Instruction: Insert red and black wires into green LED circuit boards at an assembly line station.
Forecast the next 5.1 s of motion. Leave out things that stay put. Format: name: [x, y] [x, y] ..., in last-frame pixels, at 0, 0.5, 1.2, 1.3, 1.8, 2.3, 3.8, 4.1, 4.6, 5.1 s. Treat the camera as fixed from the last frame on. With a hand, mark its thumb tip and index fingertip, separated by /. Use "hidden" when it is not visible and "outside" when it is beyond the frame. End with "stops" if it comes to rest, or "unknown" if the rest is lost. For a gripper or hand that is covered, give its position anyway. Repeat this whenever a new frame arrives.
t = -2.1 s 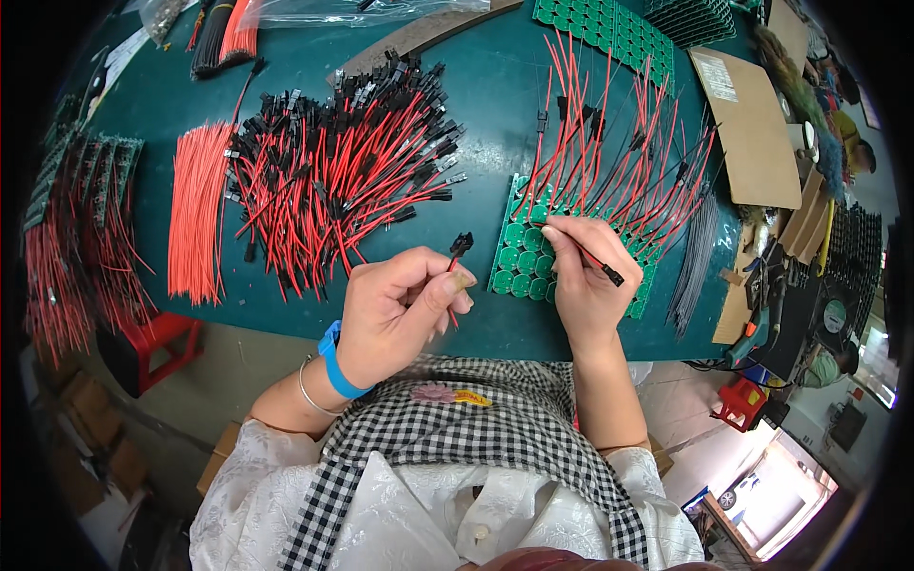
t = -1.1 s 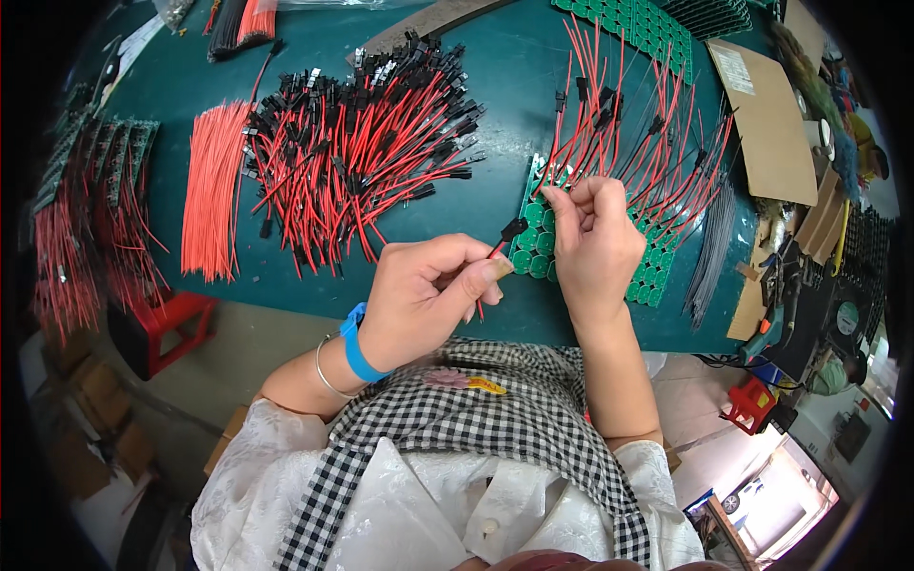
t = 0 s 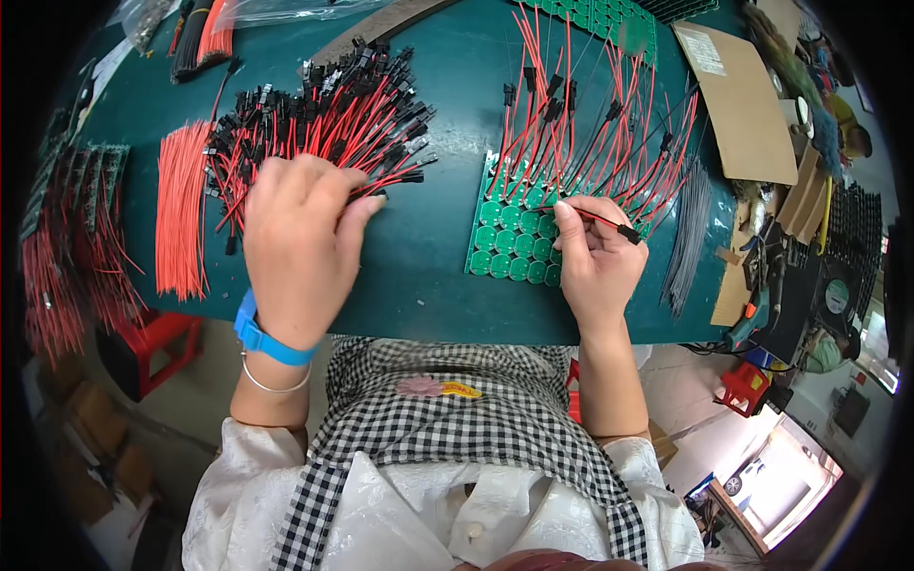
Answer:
red-black wire with black connector: [588, 214] [584, 213] [577, 217] [577, 215] [575, 218] [573, 215] [560, 160] stops
red-black wire with black connector: hidden [344, 187] [360, 180] [367, 177] [398, 190] [407, 196] [597, 219] [602, 218] [602, 217] [592, 210]
red-black wire with black connector: hidden hidden hidden hidden hidden hidden hidden hidden [333, 197] [352, 181]
left hand: [369, 196]/[362, 189] [365, 186]/[346, 190] [347, 206]/[345, 198] [354, 210]/[351, 201] [383, 221]/[377, 210] [393, 226]/[388, 222] [418, 235]/[418, 228] [355, 198]/[343, 192] [346, 189]/[332, 191] [354, 209]/[361, 206]
right hand: [559, 204]/[562, 205] [557, 201]/[563, 202] [552, 199]/[560, 201] [551, 199]/[560, 201] [549, 201]/[557, 203] [551, 200]/[561, 206] [573, 221]/[573, 218] [572, 213]/[572, 217] [570, 212]/[573, 222] [568, 205]/[577, 218]

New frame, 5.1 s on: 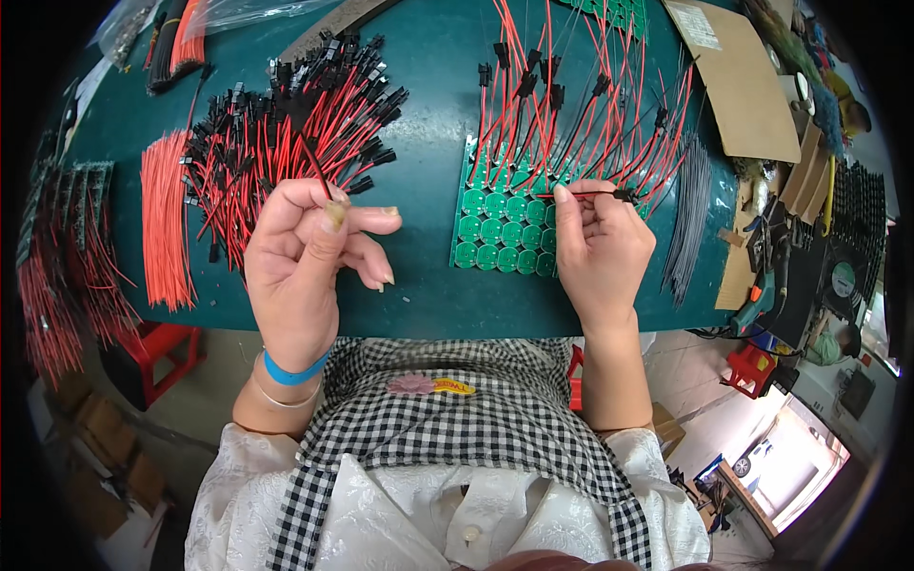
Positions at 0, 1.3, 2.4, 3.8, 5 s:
red-black wire with black connector: [584, 194] [568, 153] stops
red-black wire with black connector: [323, 178] [585, 274] [609, 201] [601, 202] [581, 157]
red-black wire with black connector: hidden hidden [374, 233] [403, 240] [544, 266]
left hand: [325, 207]/[335, 203] [476, 322]/[477, 312] [374, 225]/[377, 204] [399, 233]/[405, 221] [503, 294]/[504, 289]
right hand: [559, 189]/[569, 203] [543, 293]/[551, 294] [575, 198]/[585, 209] [576, 198]/[579, 202] [553, 258]/[556, 243]

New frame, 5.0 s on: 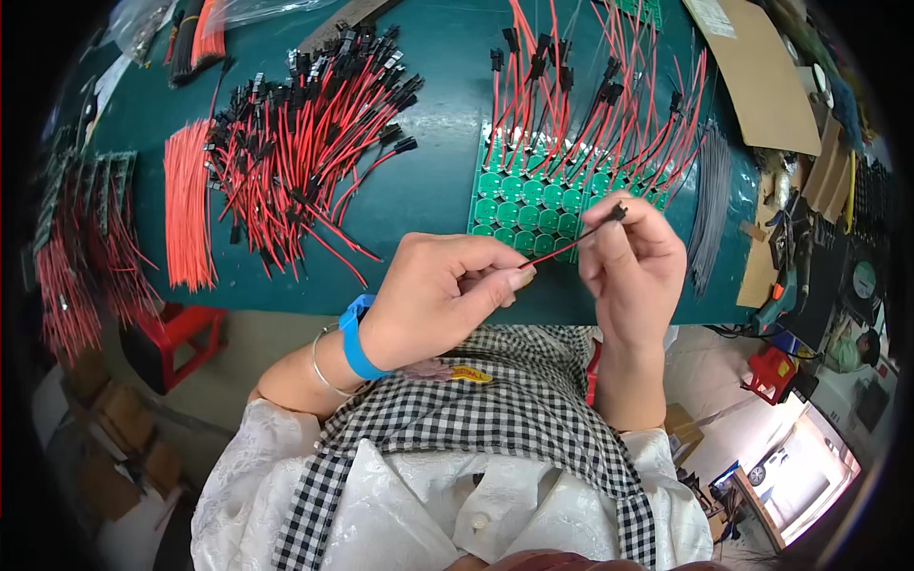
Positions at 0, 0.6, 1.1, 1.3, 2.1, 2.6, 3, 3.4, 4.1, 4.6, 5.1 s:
red-black wire with black connector: [560, 250] [602, 279] [650, 206] [648, 206] [638, 209] [632, 216] [640, 211] [637, 210] [636, 212] [628, 181] [626, 164]
red-black wire with black connector: hidden hidden hidden [343, 193] [413, 220] [451, 235] [452, 236] [451, 234] [454, 233] stops
left hand: [519, 277]/[520, 273] [510, 298]/[522, 286] [358, 183]/[342, 174] [361, 175]/[343, 174] [423, 232]/[420, 216] [451, 245]/[450, 234] [447, 244]/[451, 232] [450, 242]/[447, 233] [451, 242]/[452, 234] [456, 243]/[454, 235] [458, 250]/[457, 242]
right hand: [568, 241]/[571, 227] [560, 280]/[559, 278] [621, 195]/[626, 193] [622, 193]/[626, 192] [617, 195]/[625, 197] [619, 201]/[626, 202] [620, 195]/[629, 198] [621, 195]/[629, 196] [623, 193]/[628, 194] [611, 187]/[627, 192] [601, 180]/[619, 190]

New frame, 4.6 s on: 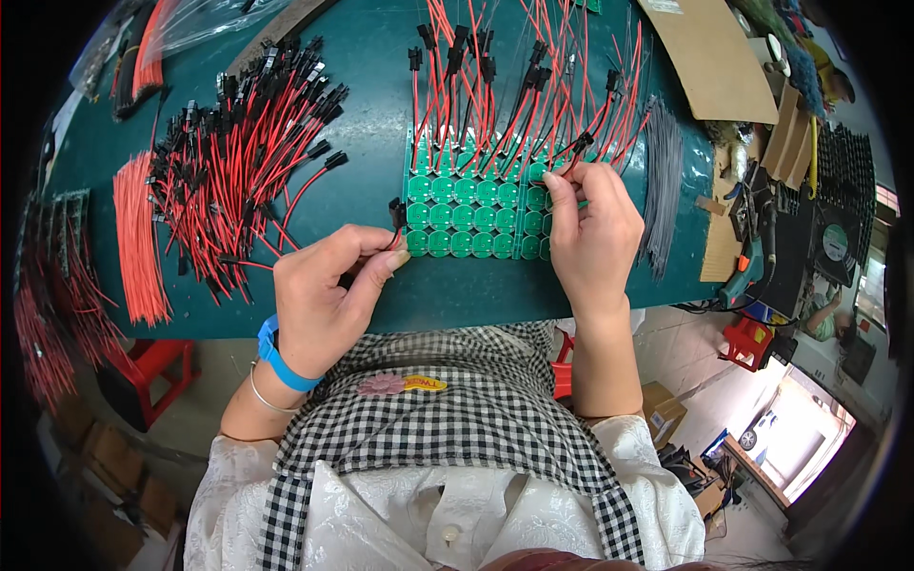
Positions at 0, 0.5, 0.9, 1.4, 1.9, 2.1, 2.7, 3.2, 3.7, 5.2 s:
red-black wire with black connector: [566, 167] [562, 150] [559, 138] stops
red-black wire with black connector: [393, 243] [395, 246] [454, 261] [536, 274] [612, 187] [606, 187] [606, 182] [601, 177] [574, 155] [573, 142]
red-black wire with black connector: hidden hidden [302, 196] [302, 196] [302, 196] [302, 196] [299, 195] [346, 236] [394, 250] [615, 193]
left hand: [393, 251]/[390, 244] [396, 259]/[394, 250] [448, 282]/[453, 268] [465, 314]/[477, 304] [315, 202]/[301, 185] [305, 198]/[292, 188] [300, 193]/[296, 191] [356, 235]/[354, 222] [398, 258]/[401, 247] [281, 169]/[273, 170]
right hand: [550, 175]/[568, 179] [539, 169]/[559, 178] [509, 210]/[534, 207] [489, 297]/[491, 295] [574, 183]/[577, 184] [572, 185]/[577, 185] [572, 181]/[577, 182] [570, 178]/[582, 187] [555, 166]/[575, 174] [590, 189]/[593, 189]

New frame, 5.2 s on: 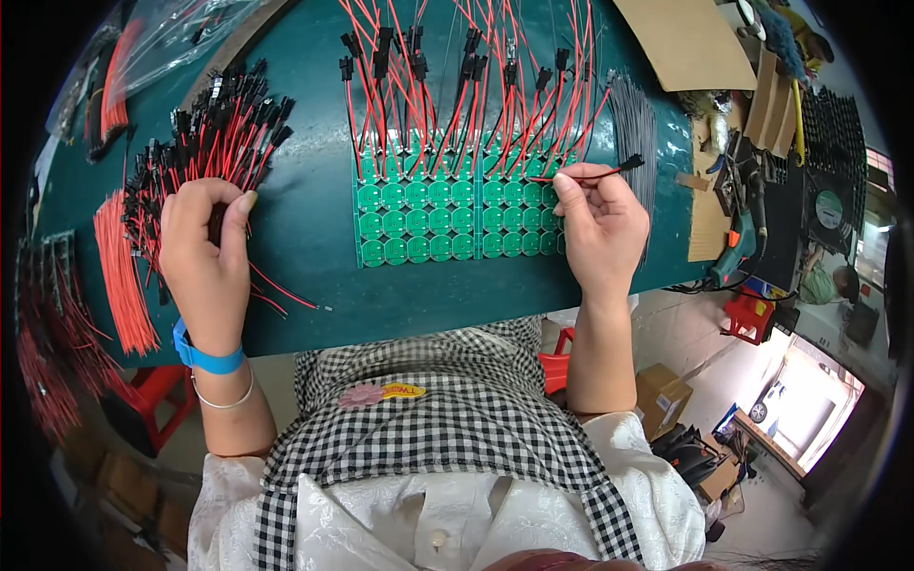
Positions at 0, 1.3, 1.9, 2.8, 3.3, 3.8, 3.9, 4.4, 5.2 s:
red-black wire with black connector: [586, 178] [576, 175] [535, 141] hidden hidden hidden hidden hidden hidden
red-black wire with black connector: [233, 203] [283, 226] [370, 244] [603, 197] [598, 179] [598, 177] [597, 177] [593, 173] hidden
red-black wire with black connector: hidden hidden hidden hidden [244, 258] [307, 287] [332, 293] [363, 311] [435, 303]
left hand: [240, 194]/[232, 197] [285, 230]/[285, 227] [366, 269]/[368, 255] [311, 282]/[312, 265] [224, 234]/[225, 222] [286, 287]/[276, 250] [316, 295]/[308, 262] [360, 296]/[360, 267] [434, 295]/[435, 286]
right hand: [555, 177]/[560, 176] [556, 173]/[559, 173] [529, 158]/[548, 165] [577, 190]/[572, 186] [572, 179]/[573, 179] [572, 179]/[574, 179] [571, 179]/[573, 178] [569, 174]/[575, 177] [497, 260]/[508, 234]

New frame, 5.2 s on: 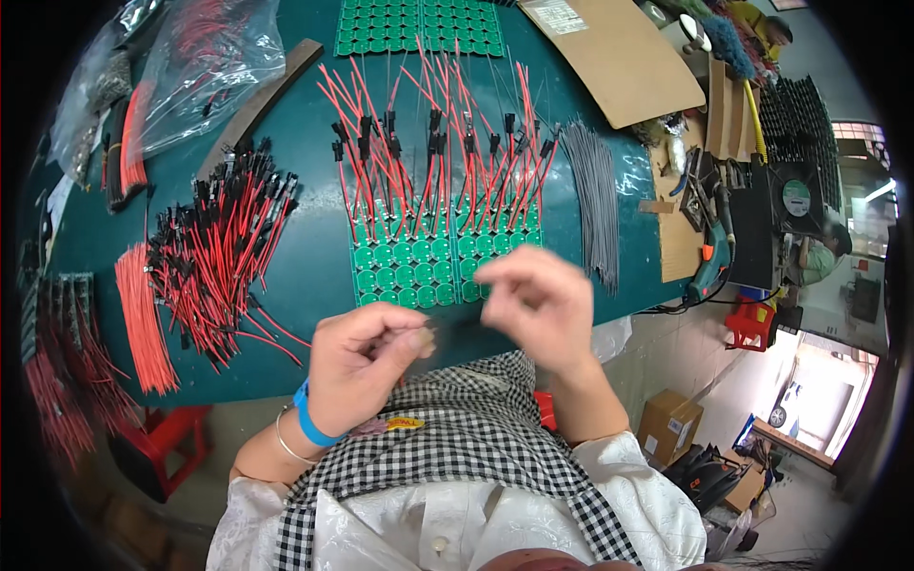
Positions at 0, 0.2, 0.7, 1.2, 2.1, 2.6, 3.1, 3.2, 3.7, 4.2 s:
red-black wire with black connector: [426, 343] [467, 330] [485, 313] [543, 318] [565, 217] [551, 208] hidden hidden hidden hidden
left hand: [424, 336]/[424, 328] [445, 352]/[451, 344] [449, 350]/[451, 345] [460, 399]/[461, 387] [304, 362]/[313, 350] [315, 362]/[319, 362] [321, 353]/[326, 351] [294, 351]/[298, 349] [157, 322]/[146, 339] [134, 327]/[130, 339]
right hand: [475, 303]/[481, 280] [479, 322]/[482, 306] [469, 321]/[465, 331] [499, 340]/[509, 335] [544, 222]/[549, 225] [533, 221]/[545, 220] [539, 200]/[551, 202] [571, 191]/[574, 186] [618, 209]/[629, 202] [610, 221]/[621, 211]

